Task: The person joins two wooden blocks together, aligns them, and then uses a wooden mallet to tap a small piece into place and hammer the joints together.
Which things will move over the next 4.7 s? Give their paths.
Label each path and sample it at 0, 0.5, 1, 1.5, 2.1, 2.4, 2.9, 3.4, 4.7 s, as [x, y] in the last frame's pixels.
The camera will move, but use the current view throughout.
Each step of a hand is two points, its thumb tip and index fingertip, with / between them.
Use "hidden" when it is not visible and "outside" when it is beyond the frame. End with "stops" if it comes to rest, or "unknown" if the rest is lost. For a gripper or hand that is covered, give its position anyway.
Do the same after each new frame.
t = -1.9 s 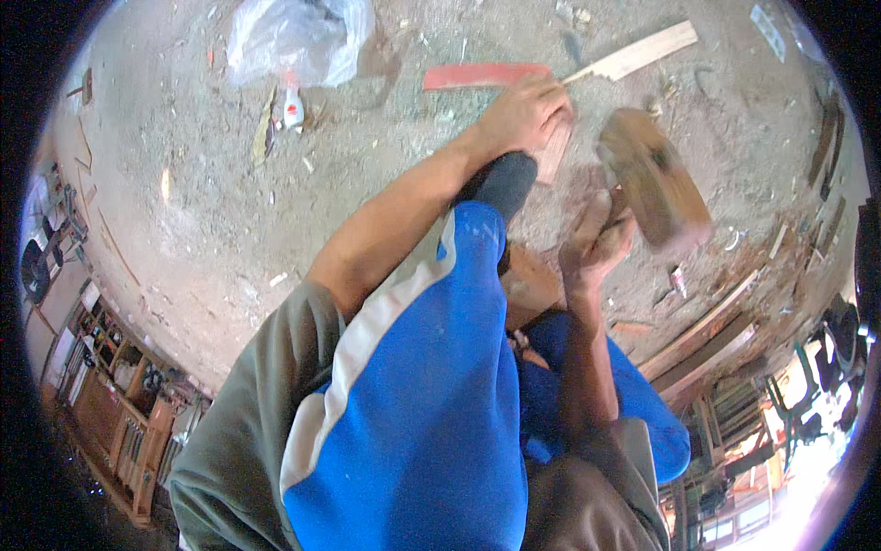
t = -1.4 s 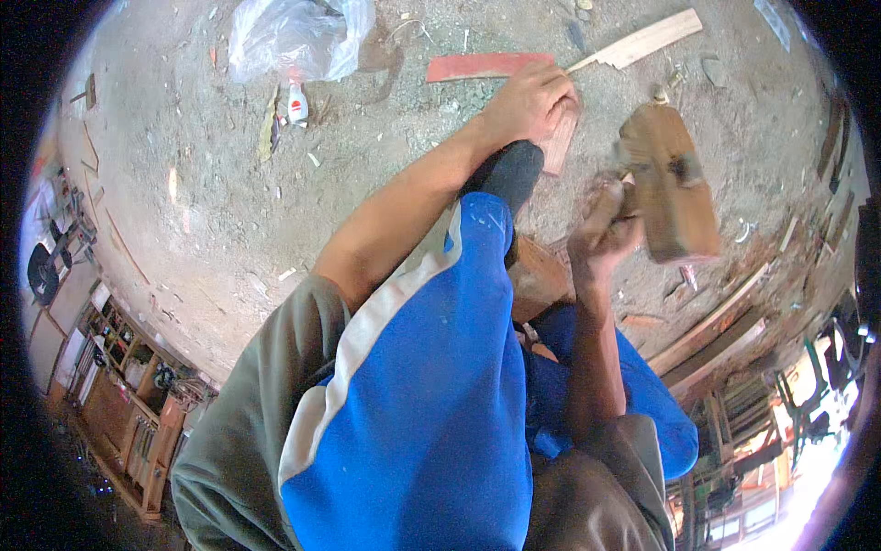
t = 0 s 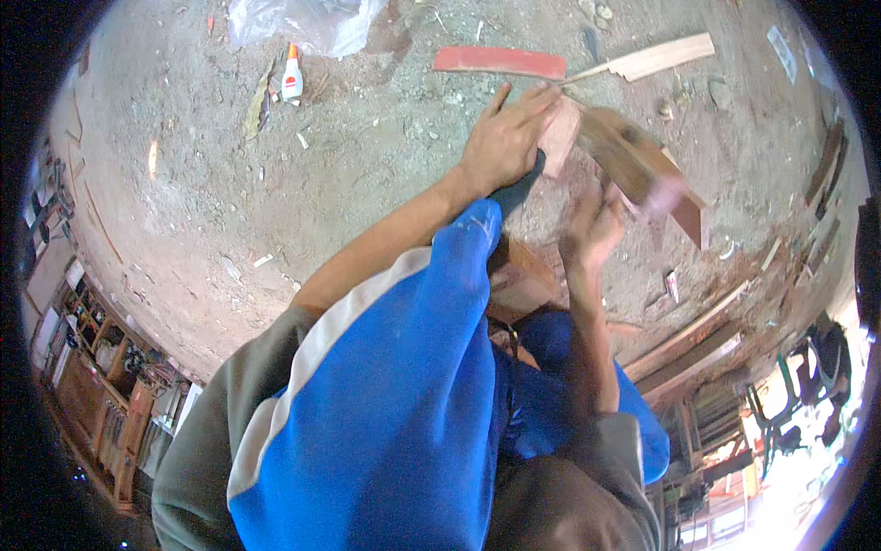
wooden mallet: [628, 163] [660, 237] [613, 155] [638, 266] [621, 262] [615, 251] [607, 236] [601, 245] [574, 252]
dark-edged wooden block with a small pin: [557, 135] [563, 135] [560, 144] [564, 139] [583, 161] [617, 181] [625, 205] [615, 220] [661, 207]
left hand: [541, 130]/[565, 98] [540, 134]/[566, 106] [542, 130]/[562, 105] [577, 155]/[566, 96] [578, 174]/[601, 156] [599, 197]/[624, 188] [623, 212]/[648, 197] [633, 212]/[645, 178] [668, 212]/[683, 181]
right hand: [589, 195]/[589, 185] [592, 199]/[602, 188] [586, 180]/[593, 173] [608, 290]/[612, 283] [594, 289]/[596, 281] [592, 277]/[590, 278] [579, 270]/[580, 275] [569, 268]/[574, 276] [556, 282]/[572, 277]

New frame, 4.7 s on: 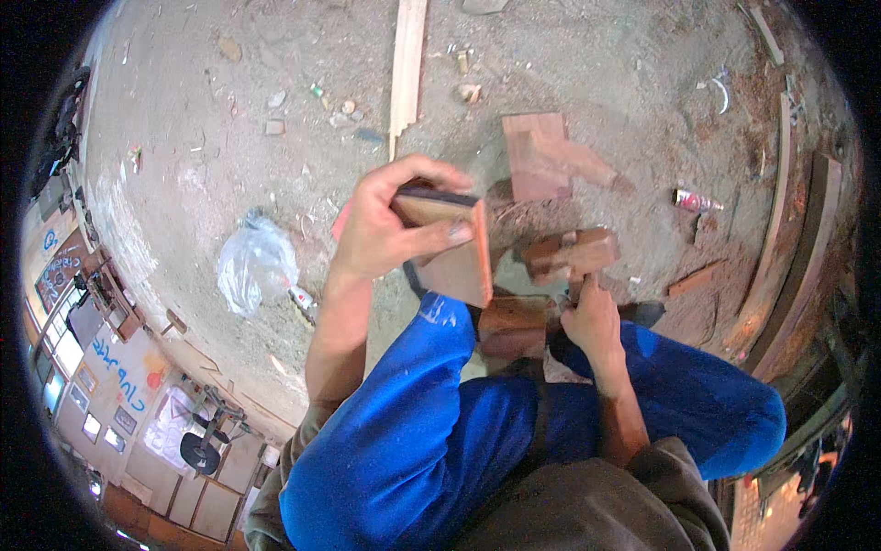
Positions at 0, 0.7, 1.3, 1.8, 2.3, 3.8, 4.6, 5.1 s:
wooden mallet: [570, 258] [557, 271] stops
dark-edged wooden block with a small pin: [449, 245] [432, 256] [509, 226] [497, 256] [422, 263] [484, 264] [504, 244] [494, 237]
dark-edged wooden block: [581, 163] [558, 178] [577, 183] [556, 174] [632, 177] [526, 203] [526, 205] [507, 201]
left hand: [470, 235]/[464, 186] [447, 220]/[434, 182] [551, 217]/[495, 128] [535, 238]/[496, 146] [425, 223]/[411, 172] [509, 265]/[473, 221] [524, 262]/[496, 220] [510, 248]/[478, 206]
right hand: [563, 302]/[584, 282] [562, 198]/[562, 166] [571, 201]/[569, 166] [584, 206]/[596, 171] [629, 200]/[613, 180] [544, 192]/[536, 182] [547, 187]/[538, 179] [541, 220]/[532, 188]

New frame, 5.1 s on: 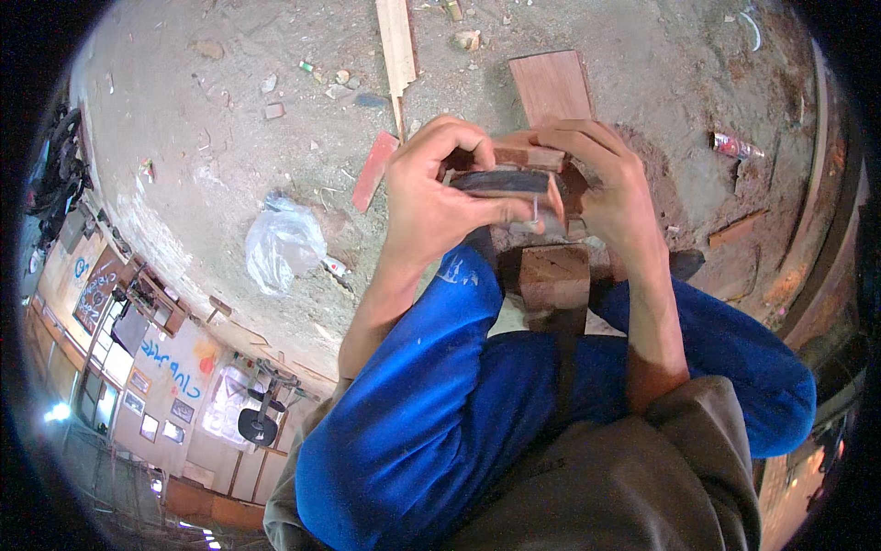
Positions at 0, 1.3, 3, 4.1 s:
dark-edged wooden block with a small pin: [509, 197] [542, 195] [556, 230] [576, 245]
dark-edged wooden block: [523, 152] [564, 150] [542, 163] [563, 161]
left hand: [529, 207]/[487, 165] [562, 203]/[526, 164] [527, 217]/[526, 191] [580, 196]/[583, 187]
right hand: [564, 169]/[548, 135] [578, 224]/[584, 151] [580, 240]/[599, 188] [583, 201]/[595, 162]

